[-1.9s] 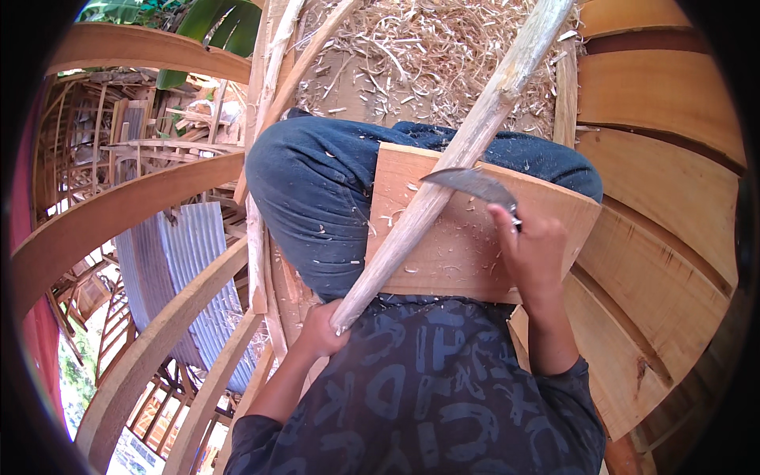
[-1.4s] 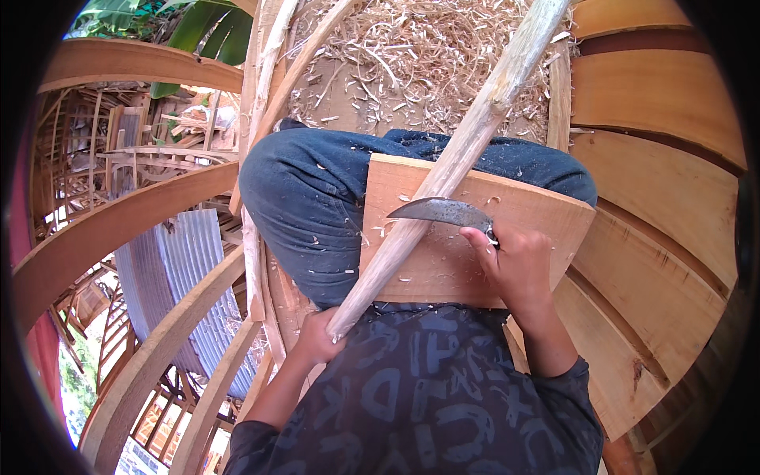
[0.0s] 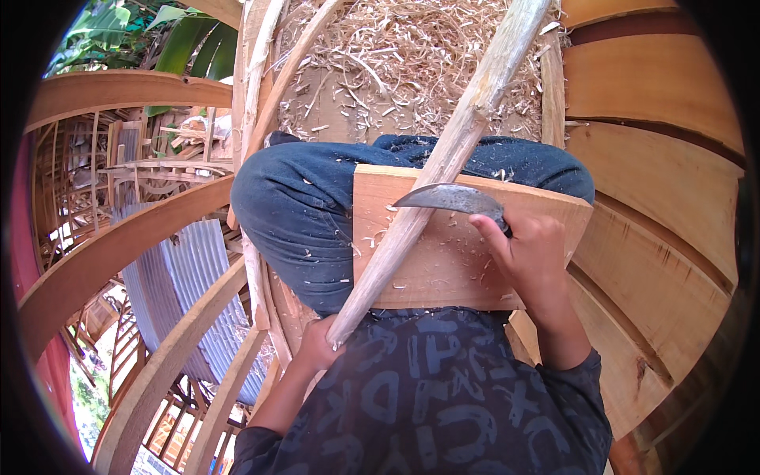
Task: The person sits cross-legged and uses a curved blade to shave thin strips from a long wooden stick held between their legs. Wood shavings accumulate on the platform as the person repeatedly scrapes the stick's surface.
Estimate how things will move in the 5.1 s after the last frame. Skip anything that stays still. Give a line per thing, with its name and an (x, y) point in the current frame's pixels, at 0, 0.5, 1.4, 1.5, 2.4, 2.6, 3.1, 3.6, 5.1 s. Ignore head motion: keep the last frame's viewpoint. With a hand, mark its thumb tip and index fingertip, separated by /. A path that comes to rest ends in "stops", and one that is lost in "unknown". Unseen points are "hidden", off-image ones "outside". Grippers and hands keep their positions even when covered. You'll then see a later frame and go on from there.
long peeled wooden stick: (444, 164) (451, 157) (460, 160) (471, 160) (449, 171) (448, 169) (446, 168) stops
curved-blade knife: (464, 199) (523, 137) (523, 138) (530, 145) (457, 200) (480, 171) (463, 182) (445, 196) (479, 159)
right hand: (477, 215)/(514, 229) (525, 158)/(550, 190) (528, 156)/(556, 184) (530, 165)/(555, 189) (461, 224)/(497, 237) (488, 194)/(516, 213) (471, 203)/(504, 222) (455, 215)/(493, 227) (475, 185)/(514, 208)

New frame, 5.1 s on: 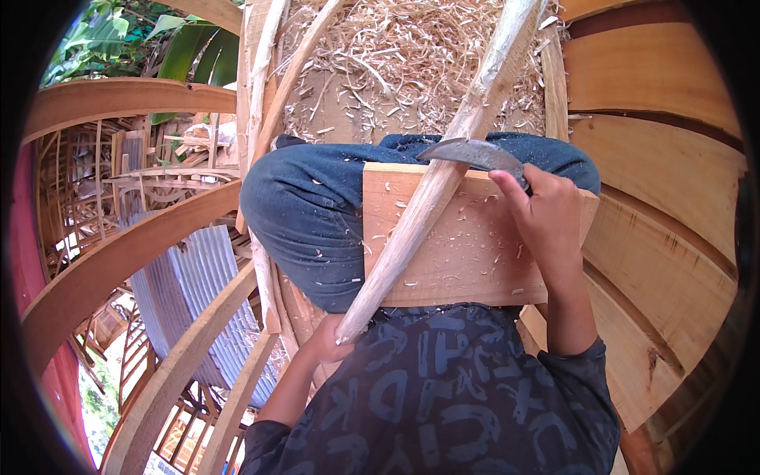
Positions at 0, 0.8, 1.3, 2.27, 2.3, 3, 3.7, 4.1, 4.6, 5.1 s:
long peeled wooden stick: (448, 169) (448, 162) (451, 162) (464, 155) (467, 153) (466, 153) (468, 157) (457, 168) (451, 169) (446, 172)
curved-blade knife: (486, 156) (498, 148) (452, 201) (544, 119) (560, 113) (566, 114) (575, 123) (444, 230) (450, 225) (554, 138)
right hand: (483, 181)/(522, 203) (500, 168)/(534, 182) (456, 221)/(499, 228) (540, 154)/(559, 180) (559, 142)/(570, 172) (564, 144)/(578, 177) (572, 146)/(580, 182) (448, 246)/(491, 248) (459, 245)/(498, 250) (545, 167)/(560, 194)

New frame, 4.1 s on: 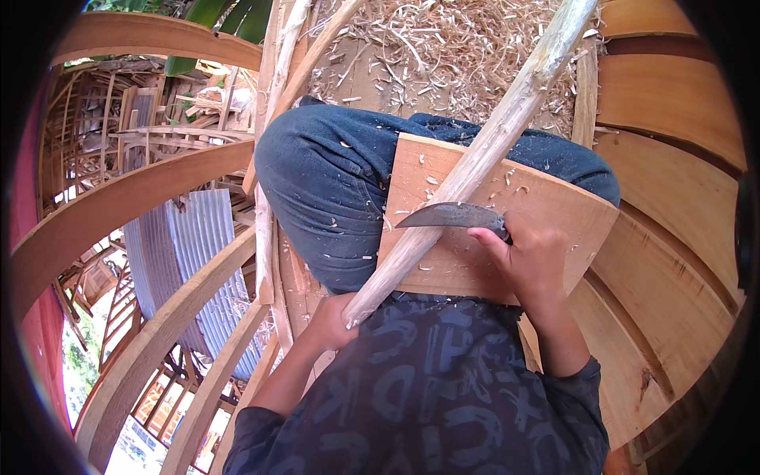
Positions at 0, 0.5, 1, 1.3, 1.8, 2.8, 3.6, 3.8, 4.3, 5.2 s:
long peeled wooden stick: (480, 158) (474, 157) (468, 160) (461, 165) (468, 159) (478, 159) (464, 163) (463, 165) (459, 172) (450, 179)
curved-blade knife: (465, 216) (474, 212) (586, 143) (457, 230) (580, 146) (486, 199) (473, 198) (449, 225) (457, 215) (464, 208)
right hand: (469, 234)/(510, 242) (480, 233)/(517, 245) (575, 169)/(583, 200) (462, 247)/(502, 255) (571, 171)/(581, 202) (490, 217)/(528, 226) (472, 230)/(505, 239) (471, 233)/(503, 239) (467, 237)/(506, 241) (484, 214)/(520, 228)

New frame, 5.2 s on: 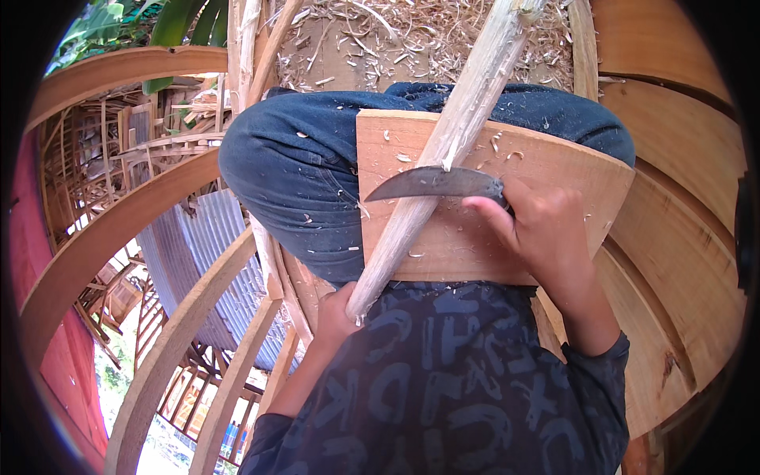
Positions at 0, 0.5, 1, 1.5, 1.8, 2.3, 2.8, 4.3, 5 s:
long peeled wooden stick: (445, 148) (450, 143) (444, 153) (463, 134) (474, 130) (472, 130) (477, 123) (465, 130) (452, 133)
curved-blade knife: (451, 183) (460, 163) (473, 125) (456, 156) (456, 165) (493, 104) (502, 87) (493, 95) (496, 91)
right hand: (474, 189)/(521, 200) (471, 189)/(517, 197) (484, 159)/(534, 177) (470, 182)/(520, 190) (472, 184)/(526, 192) (500, 137)/(546, 158) (500, 126)/(551, 149) (526, 168)/(522, 153) (524, 156)/(517, 141)

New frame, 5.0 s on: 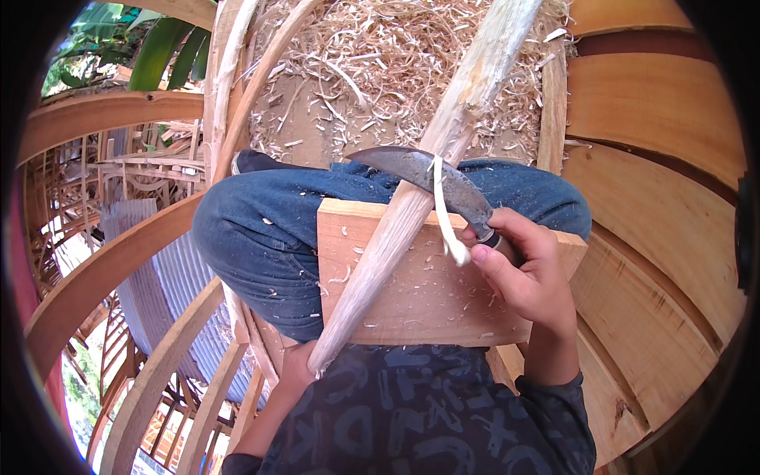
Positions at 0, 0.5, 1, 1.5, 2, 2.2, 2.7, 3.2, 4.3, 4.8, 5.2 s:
long peeled wooden stick: (414, 196) (411, 193) (413, 181) (414, 179) (421, 172) (416, 181) (442, 144) (456, 122) (468, 126) (469, 122) (453, 129)
curved-blade knife: (451, 188) (447, 182) (416, 221) (414, 232) (428, 210) (446, 166) (450, 164) (452, 150) (478, 137) (425, 231) (395, 261)
right hand: (470, 254)/(467, 236) (462, 260)/(458, 240) (459, 255)/(457, 232) (468, 250)/(468, 224) (459, 264)/(458, 231) (470, 242)/(473, 214) (459, 234)/(473, 196) (469, 233)/(462, 214) (486, 218)/(482, 193) (440, 277)/(453, 257) (416, 285)/(445, 279)

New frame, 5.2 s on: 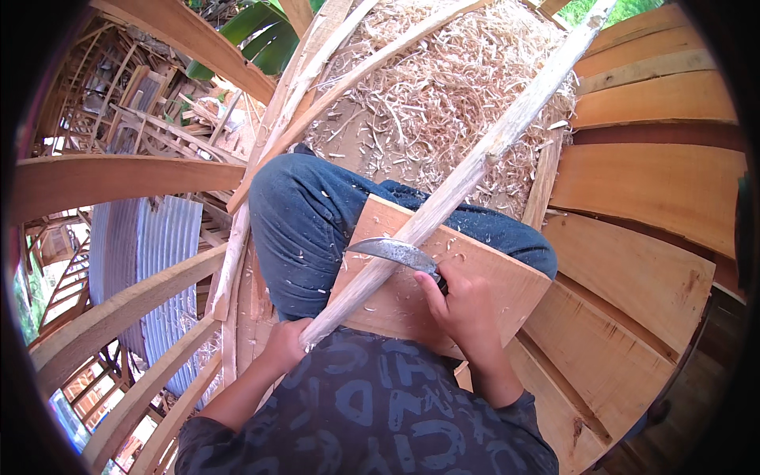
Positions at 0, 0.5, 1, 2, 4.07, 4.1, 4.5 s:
long peeled wooden stick: (463, 179) (465, 179) (471, 187) (479, 180) (464, 199) (464, 198) (471, 198)
curved-blade knife: (406, 255) (472, 208) (450, 232) (480, 205) (492, 179) (491, 180) (502, 182)
left hand: (323, 344)/(319, 329) (315, 340)/(314, 329) stops
right hand: (420, 276)/(440, 280) (476, 229)/(498, 248) (453, 251)/(484, 265) (477, 226)/(506, 249) (491, 210)/(513, 237) (496, 206)/(516, 234) (498, 223)/(502, 226)

